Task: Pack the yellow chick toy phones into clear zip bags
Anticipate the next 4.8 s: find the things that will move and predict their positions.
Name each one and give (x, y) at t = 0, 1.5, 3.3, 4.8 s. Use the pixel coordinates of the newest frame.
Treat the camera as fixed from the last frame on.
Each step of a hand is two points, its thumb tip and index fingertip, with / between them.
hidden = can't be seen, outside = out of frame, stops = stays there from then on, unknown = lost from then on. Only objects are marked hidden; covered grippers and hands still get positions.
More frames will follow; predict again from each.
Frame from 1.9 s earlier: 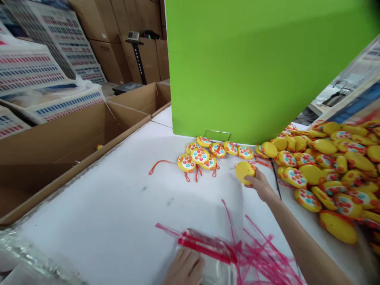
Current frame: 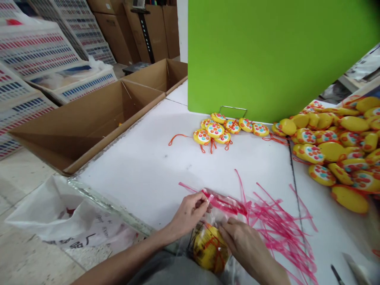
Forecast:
yellow chick toy phone: (210, 248) (211, 236) (108, 133) (108, 133)
yellow chick toy phone: (214, 130) (214, 130) (225, 150) (236, 244)
clear plastic bag: (209, 241) (210, 235) (107, 132) (107, 132)
clear plastic bag: hidden hidden (213, 214) (212, 239)
left hand: (209, 203)/(208, 211) (205, 204)/(204, 206) (217, 155)/(226, 146) (213, 221)/(216, 218)
right hand: (223, 227)/(223, 239) (230, 212)/(231, 212) (255, 206)/(259, 188) (244, 250)/(238, 235)

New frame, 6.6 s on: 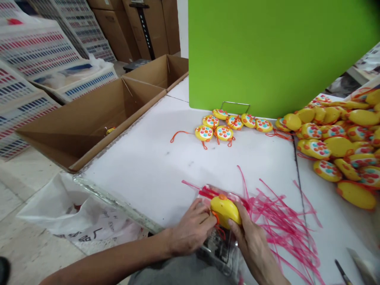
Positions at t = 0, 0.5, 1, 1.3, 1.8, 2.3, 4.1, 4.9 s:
yellow chick toy phone: (226, 211) (226, 222) (217, 238) (218, 237) (222, 228) (221, 229) hidden hidden
yellow chick toy phone: (204, 133) (204, 133) (204, 133) (204, 133) (204, 133) (204, 133) (210, 150) (242, 190)
clear plastic bag: (218, 240) (215, 237) (214, 238) (216, 238) (217, 228) (217, 229) hidden hidden
left hand: (212, 225)/(215, 225) (210, 200)/(210, 208) (212, 205)/(217, 210) (215, 206)/(222, 213) (211, 200)/(212, 202) (211, 203)/(213, 205) (205, 158)/(212, 147) (216, 218)/(222, 208)
right hand: (233, 221)/(233, 201) (236, 223)/(230, 208) (223, 207)/(219, 202) (227, 203)/(224, 205) (314, 249)/(317, 244) (239, 207)/(238, 207) (255, 207)/(258, 190) (250, 196)/(249, 185)

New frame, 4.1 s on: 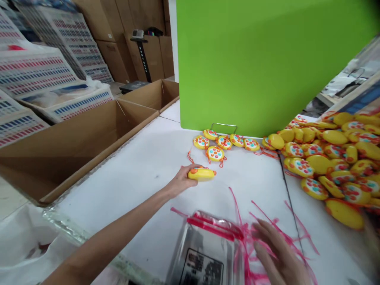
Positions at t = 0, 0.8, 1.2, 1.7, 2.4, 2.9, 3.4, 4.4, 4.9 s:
yellow chick toy phone: (201, 174) (234, 223) (236, 236) (227, 230) (233, 226) (232, 226) (233, 226) (226, 228) (223, 227)
small craft knife: outside outside outside outside (253, 244) (248, 243) (250, 245) (247, 246) (242, 249)
left hand: (196, 183)/(204, 171) (209, 255)/(215, 241) (213, 250)/(215, 243) (222, 222)/(222, 213) (228, 217)/(222, 206) (225, 218)/(221, 199) (226, 220)/(220, 200) (221, 222)/(215, 202) (219, 223)/(214, 204)
right hand: (249, 241)/(251, 219) (243, 228)/(241, 214) (248, 243)/(243, 231) outside (256, 252)/(252, 246) (247, 244)/(244, 249) (246, 243)/(246, 249) (242, 247)/(242, 251) (240, 246)/(241, 254)

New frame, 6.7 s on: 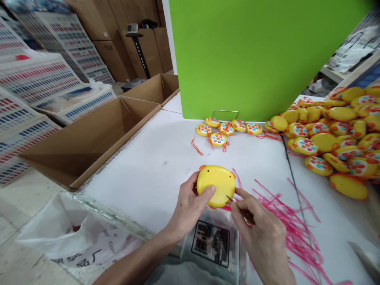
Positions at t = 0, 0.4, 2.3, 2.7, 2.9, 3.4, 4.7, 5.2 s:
yellow chick toy phone: (216, 186) (215, 188) (223, 196) (217, 194) (238, 158) (232, 212) (221, 212) (213, 242)
small craft knife: (237, 206) (238, 204) (365, 283) stops
left hand: (215, 186)/(213, 174) (214, 189)/(212, 176) (221, 195)/(221, 188) (206, 193)/(207, 181) (212, 223)/(214, 220) (218, 224)/(221, 219) (192, 202)/(196, 202) (208, 205)/(211, 211)
right hand: (235, 205)/(235, 212) (234, 205)/(235, 211) (292, 229)/(297, 209) (224, 193)/(224, 184) (239, 165)/(242, 154) (237, 214)/(238, 210) (230, 217)/(230, 201) (218, 211)/(216, 214)

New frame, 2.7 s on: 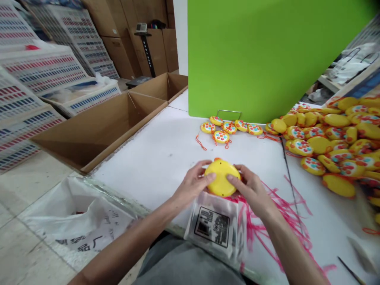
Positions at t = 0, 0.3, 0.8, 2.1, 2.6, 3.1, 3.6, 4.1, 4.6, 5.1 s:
yellow chick toy phone: (222, 178) (242, 148) (233, 199) (223, 199) (216, 223) (215, 223) (219, 215) (221, 217) (219, 218) (116, 105)
clear plastic bag: (214, 223) (214, 223) (217, 228) (210, 218) (212, 219) (213, 220) (216, 212) (217, 215) (216, 217) (116, 106)
left hand: (212, 176)/(213, 168) (214, 208)/(216, 206) (219, 210)/(221, 207) (198, 187)/(201, 189) (211, 192)/(214, 197) (209, 196)/(215, 202) (210, 189)/(212, 194) (212, 190)/(213, 194) (203, 195)/(202, 197) (136, 145)/(136, 139)
right hand: (229, 175)/(228, 171) (243, 152)/(245, 145) (238, 199)/(238, 197) (231, 203)/(231, 191) (221, 197)/(218, 200) (215, 190)/(212, 193) (294, 220)/(297, 223) (236, 199)/(235, 200) (242, 206)/(236, 211) (255, 164)/(255, 159)

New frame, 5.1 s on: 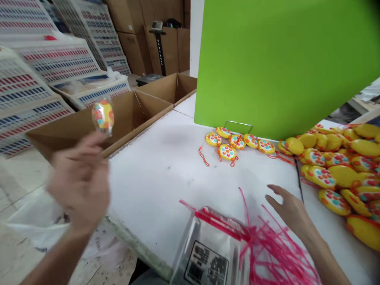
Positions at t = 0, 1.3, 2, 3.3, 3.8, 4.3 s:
yellow chick toy phone: (227, 152) (215, 205) (210, 206) (241, 241) (227, 238) (215, 275)
clear plastic bag: (211, 253) (211, 253) (211, 253) (217, 272) (211, 271) (213, 269)
left hand: (124, 167)/(127, 159) (216, 205)/(219, 191) (212, 201)/(214, 194) (222, 252)/(225, 251) (205, 225)/(208, 225) (212, 227)/(214, 231)
right hand: (267, 194)/(267, 186) (229, 208)/(223, 200) (222, 222)/(225, 197) (250, 251)/(244, 229) (235, 253)/(238, 226) (220, 237)/(218, 237)

